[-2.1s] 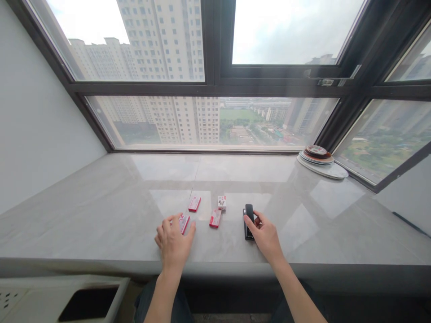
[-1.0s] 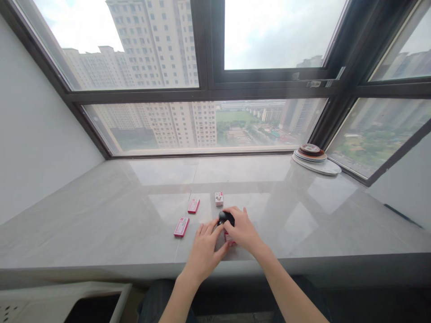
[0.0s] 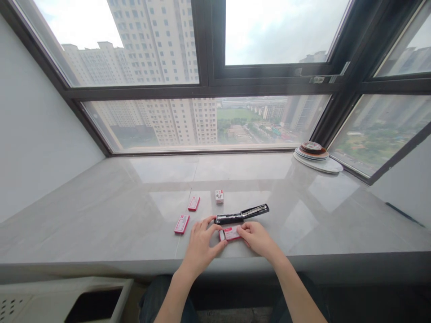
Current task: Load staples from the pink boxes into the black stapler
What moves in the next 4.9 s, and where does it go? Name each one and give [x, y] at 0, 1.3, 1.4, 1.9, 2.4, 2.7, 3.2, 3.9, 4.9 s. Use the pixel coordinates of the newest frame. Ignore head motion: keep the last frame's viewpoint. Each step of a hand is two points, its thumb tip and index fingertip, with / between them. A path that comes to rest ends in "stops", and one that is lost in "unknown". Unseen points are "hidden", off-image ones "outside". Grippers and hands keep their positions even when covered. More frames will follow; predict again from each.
black stapler: [241, 216] [241, 216] [241, 216] [241, 216] [238, 217] [227, 218] [236, 215] [239, 213] [201, 213]
pink staple box: [231, 233] [219, 236] [223, 236] [232, 233] [234, 233] [236, 235] [196, 226] hidden hidden
pink staple box: [194, 203] [194, 203] [194, 203] [194, 203] [194, 203] [194, 203] [194, 203] [205, 197] [182, 203]
small white box: [220, 196] [220, 196] [220, 196] [220, 196] [220, 196] [220, 196] [220, 196] [218, 197] [174, 207]
left hand: [224, 241]/[224, 231] [220, 240]/[220, 232] [220, 241]/[219, 231] [223, 231]/[224, 238] [226, 228]/[226, 228] [230, 230]/[226, 230] [200, 226]/[197, 227] [219, 209]/[213, 194] [174, 215]/[178, 204]
right hand: [238, 227]/[242, 237] [224, 236]/[223, 239] [230, 234]/[228, 236] [242, 229]/[246, 235] [248, 209]/[246, 205] [224, 221]/[228, 216] [235, 216]/[238, 213] [236, 207]/[236, 209] unknown

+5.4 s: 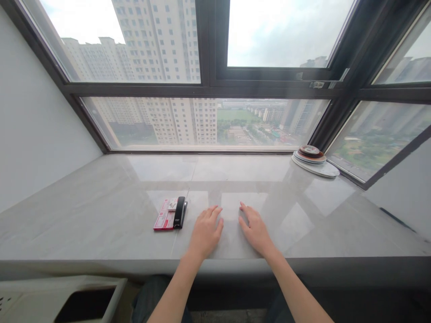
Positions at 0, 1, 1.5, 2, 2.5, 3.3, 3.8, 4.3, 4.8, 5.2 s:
black stapler: [180, 213] [180, 213] [180, 213] [180, 213] [180, 213] [180, 213] [180, 213] [211, 215] [229, 212] [238, 211]
right hand: [242, 218]/[240, 204] [240, 227]/[242, 211] unknown

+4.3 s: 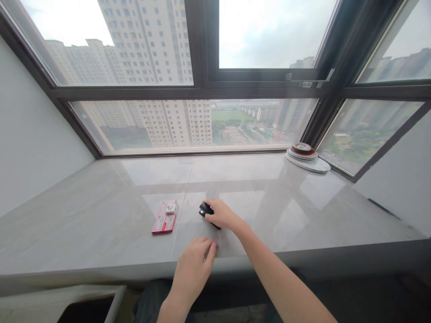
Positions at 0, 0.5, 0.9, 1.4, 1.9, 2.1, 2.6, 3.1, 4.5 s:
black stapler: [209, 214] [227, 210] [236, 209] stops
pink staple box: [168, 224] [168, 224] [168, 224] [175, 223] [230, 228] [238, 227] [228, 226] [229, 228] [236, 230]
left hand: [214, 245]/[219, 245] [228, 230]/[230, 216] [219, 224]/[220, 215] [182, 232]/[178, 219] [229, 236]/[232, 219] [226, 234]/[227, 217] [225, 235]/[226, 217] [224, 235]/[224, 217] [226, 227]/[226, 226]
right hand: [207, 216]/[203, 206] [223, 211]/[223, 205] [258, 198]/[254, 197] [258, 224]/[257, 217] [236, 223]/[239, 233] [247, 223]/[250, 230] [233, 228]/[231, 227] [237, 226]/[235, 228] [243, 236]/[242, 227]

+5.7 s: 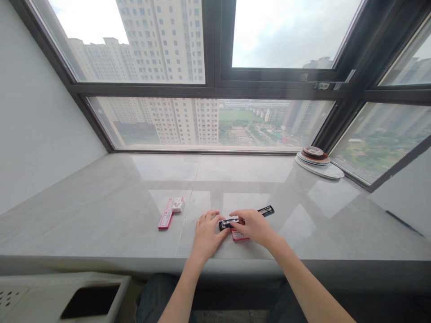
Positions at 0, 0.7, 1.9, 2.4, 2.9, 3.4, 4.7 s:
black stapler: [244, 219] [246, 219] [255, 215] [241, 221] stops
pink staple box: [165, 220] [165, 220] [165, 220] [165, 220] [167, 218] [213, 229] [232, 229]
pink staple box: [170, 205] [170, 205] [170, 205] [170, 205] [170, 205] [170, 205] [197, 227]
left hand: [227, 229]/[226, 221] [228, 228]/[227, 220] [234, 240]/[246, 227] [232, 238]/[235, 217] [173, 218]/[164, 211] [217, 238]/[214, 220] [198, 233]/[196, 217]
right hand: [235, 222]/[233, 220] [268, 214]/[265, 209] [256, 211]/[253, 213] [244, 219]/[239, 217] [248, 218]/[247, 213] [243, 222]/[244, 216] [242, 223]/[241, 218]

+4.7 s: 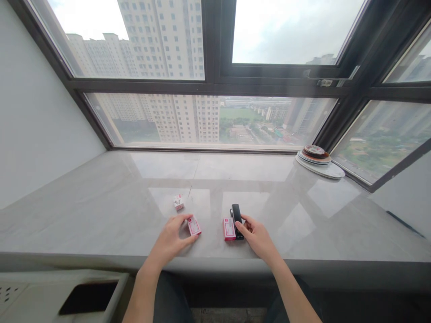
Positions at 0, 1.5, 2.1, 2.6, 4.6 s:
black stapler: [237, 222] [240, 221] [277, 207] [292, 205] [292, 205]
pink staple box: [230, 237] [231, 239] [272, 222] [285, 218] [285, 218]
pink staple box: [229, 228] [230, 235] [272, 218] [284, 214] [284, 214]
pink staple box: [194, 226] [230, 227] [272, 212] [285, 208] [285, 208]
small white box: [179, 203] [231, 211] [265, 198] [278, 197] [278, 197]
left hand: [194, 232]/[193, 215] [228, 209]/[230, 208] [270, 202]/[263, 198] [275, 203]/[267, 196] [217, 258]/[230, 263]
right hand: [240, 222]/[238, 217] [234, 243]/[235, 220] [276, 225]/[273, 219] [296, 222]/[305, 205] [241, 226]/[240, 210]

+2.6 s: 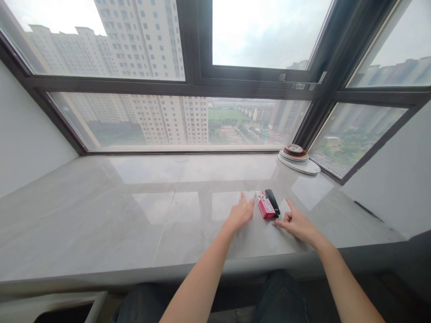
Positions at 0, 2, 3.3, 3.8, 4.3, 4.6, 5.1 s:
black stapler: [273, 203] [273, 203] [273, 203] [273, 203] [259, 205] [218, 210] [222, 215]
pink staple box: [267, 215] [267, 215] [267, 215] [260, 217] [254, 218] [209, 225] [212, 231]
pink staple box: [267, 212] [267, 212] [267, 212] [260, 213] [253, 215] [209, 221] [194, 220]
pink staple box: [267, 206] [267, 206] [267, 206] [260, 208] [253, 209] [209, 214] [194, 214]
small white box: [261, 196] [261, 196] [261, 196] [261, 196] [249, 198] [210, 201] [196, 202]
left hand: [256, 203]/[250, 196] [185, 268]/[205, 271] [198, 228]/[198, 213] [198, 229]/[198, 214] [199, 229]/[198, 214] [198, 221]/[195, 210] [198, 217]/[194, 208]
right hand: [276, 220]/[285, 203] [224, 229]/[223, 212] [224, 229]/[224, 212] [252, 208]/[249, 199] [258, 204]/[256, 206] [218, 208]/[216, 209] [223, 212]/[221, 215]

